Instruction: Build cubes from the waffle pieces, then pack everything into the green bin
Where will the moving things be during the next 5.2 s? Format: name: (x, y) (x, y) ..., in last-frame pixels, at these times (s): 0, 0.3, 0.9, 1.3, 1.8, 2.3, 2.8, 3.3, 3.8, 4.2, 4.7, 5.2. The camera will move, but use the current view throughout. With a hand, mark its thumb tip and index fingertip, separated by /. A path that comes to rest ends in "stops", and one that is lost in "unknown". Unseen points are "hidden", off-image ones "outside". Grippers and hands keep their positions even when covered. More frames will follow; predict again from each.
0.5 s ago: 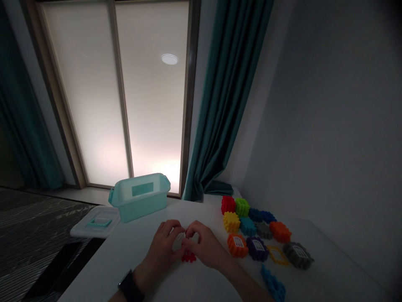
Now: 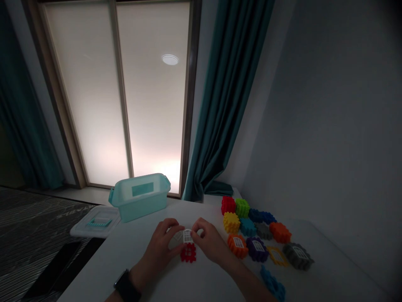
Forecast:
white window pieces: (188, 237) (187, 236) (189, 235) (193, 233) (193, 233) (188, 232) (187, 233) (188, 235) (187, 233) (187, 235) (187, 236) (199, 242)
left hand: (182, 243)/(184, 231) (182, 243)/(183, 233) (181, 242)/(186, 228) (172, 240)/(181, 230) (175, 240)/(178, 238) (183, 233)/(179, 233) (187, 233)/(182, 233) (187, 234)/(182, 235) (184, 231)/(184, 230) (186, 232)/(186, 232) (188, 235)/(182, 243) (198, 241)/(193, 248)
right hand: (192, 234)/(193, 237) (191, 247)/(185, 232) (195, 245)/(187, 234) (198, 242)/(191, 233) (196, 240)/(190, 229) (193, 239)/(187, 229) (191, 241)/(185, 230) (192, 241)/(185, 231) (191, 241)/(185, 232) (191, 242)/(185, 233) (191, 242)/(185, 234) (203, 249)/(196, 238)

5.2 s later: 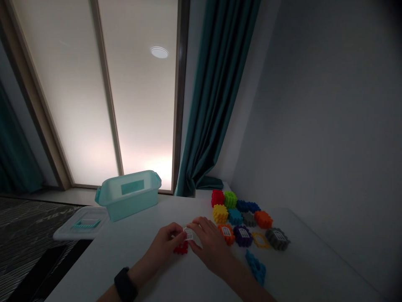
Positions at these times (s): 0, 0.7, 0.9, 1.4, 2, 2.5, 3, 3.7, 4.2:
white window pieces: (189, 234) (272, 264) (281, 272) (279, 272) (280, 273) (281, 274) (281, 274) (281, 274) hidden
red square waffle piece: (181, 247) (181, 247) (181, 247) (181, 247) (181, 247) (181, 247) (180, 245) (184, 233) (199, 208)
left hand: (188, 233)/(184, 240) (228, 273)/(230, 265) (233, 276)/(235, 270) (233, 272)/(235, 268) (214, 257)/(218, 254) (168, 252)/(175, 237) (172, 257)/(176, 242) (175, 245)/(180, 231) (190, 219)/(194, 203)
right hand: (193, 240)/(187, 231) (278, 274)/(269, 260) (289, 282)/(279, 269) (284, 284)/(274, 269) (257, 253)/(249, 245) (199, 248)/(192, 240) (184, 258)/(184, 242) (189, 244)/(185, 229) (203, 220)/(200, 203)

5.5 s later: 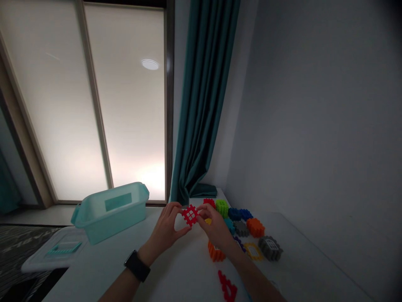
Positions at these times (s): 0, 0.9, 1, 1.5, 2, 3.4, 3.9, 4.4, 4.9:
red square waffle piece: (191, 216) (189, 218) (189, 218) (190, 219) (192, 223) (199, 210) (207, 197) (209, 201) (209, 201)
left hand: (186, 227)/(184, 216) (185, 227)/(187, 212) (185, 227)/(187, 212) (186, 229)/(188, 216) (186, 219)/(185, 228) (193, 216)/(194, 208) (203, 202)/(204, 199) stops
right hand: (198, 217)/(196, 212) (194, 229)/(190, 214) (195, 229)/(191, 214) (196, 225)/(190, 222) (197, 216)/(193, 218) (207, 217)/(203, 212) (224, 204)/(219, 200) stops

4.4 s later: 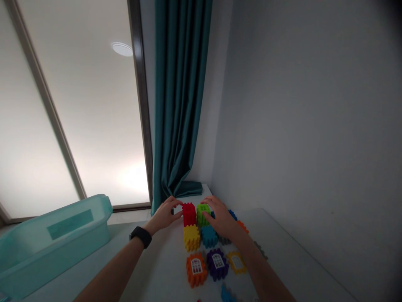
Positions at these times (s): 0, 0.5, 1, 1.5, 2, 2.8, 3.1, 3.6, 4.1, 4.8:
left hand: (182, 213)/(184, 207) (183, 211)/(185, 206) (183, 211)/(184, 205) (176, 221)/(178, 218) (156, 252)/(162, 244) outside/(146, 278) outside/(146, 278) outside/(146, 279) outside/(145, 281) (113, 268)/(126, 250)
right hand: (206, 212)/(200, 206) (206, 213)/(200, 206) (205, 214)/(200, 206) (198, 219)/(192, 211) (179, 240)/(173, 226) outside/(150, 273) outside/(153, 271) outside/(158, 269) outside/(158, 270) outside/(156, 272)

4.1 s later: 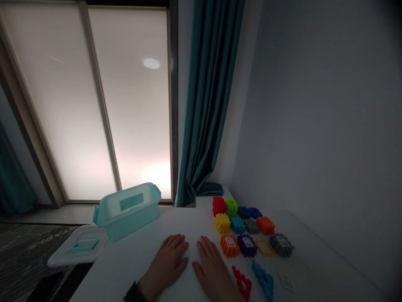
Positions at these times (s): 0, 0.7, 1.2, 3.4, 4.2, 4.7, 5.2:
green plastic bin: (128, 211) (128, 211) (161, 211) hidden (186, 215) (187, 215) (191, 216)
stack of lime green waffle pieces: (231, 206) (231, 206) (231, 206) (229, 205) (196, 203) (171, 208) (171, 208)
left hand: (183, 261)/(190, 248) (171, 232)/(177, 222) (168, 231)/(176, 230) unknown
right hand: (195, 265)/(197, 244) (198, 267)/(196, 244) (196, 228)/(201, 210) (232, 214)/(219, 199) (195, 204)/(191, 189) (221, 226)/(216, 215) (229, 227)/(219, 214)

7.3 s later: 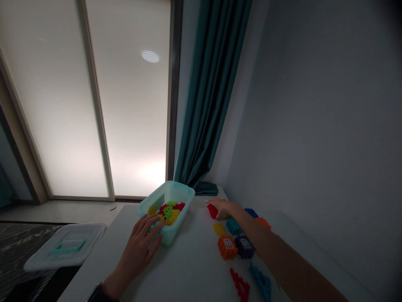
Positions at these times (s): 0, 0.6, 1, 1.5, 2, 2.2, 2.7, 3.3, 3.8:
small stack of red waffle pieces: (212, 210) (211, 201) (161, 213) stops
red waffle piece: (214, 216) (214, 216) (214, 216) (213, 214) (193, 212) (169, 210) stops
yellow waffle piece: (219, 229) (219, 229) (219, 229) (219, 229) (219, 229) (219, 229) (220, 228) (175, 203) (175, 203)
right hand: (218, 221)/(204, 202) (210, 211)/(203, 200) (187, 192)/(184, 178) (214, 221)/(212, 216) unknown

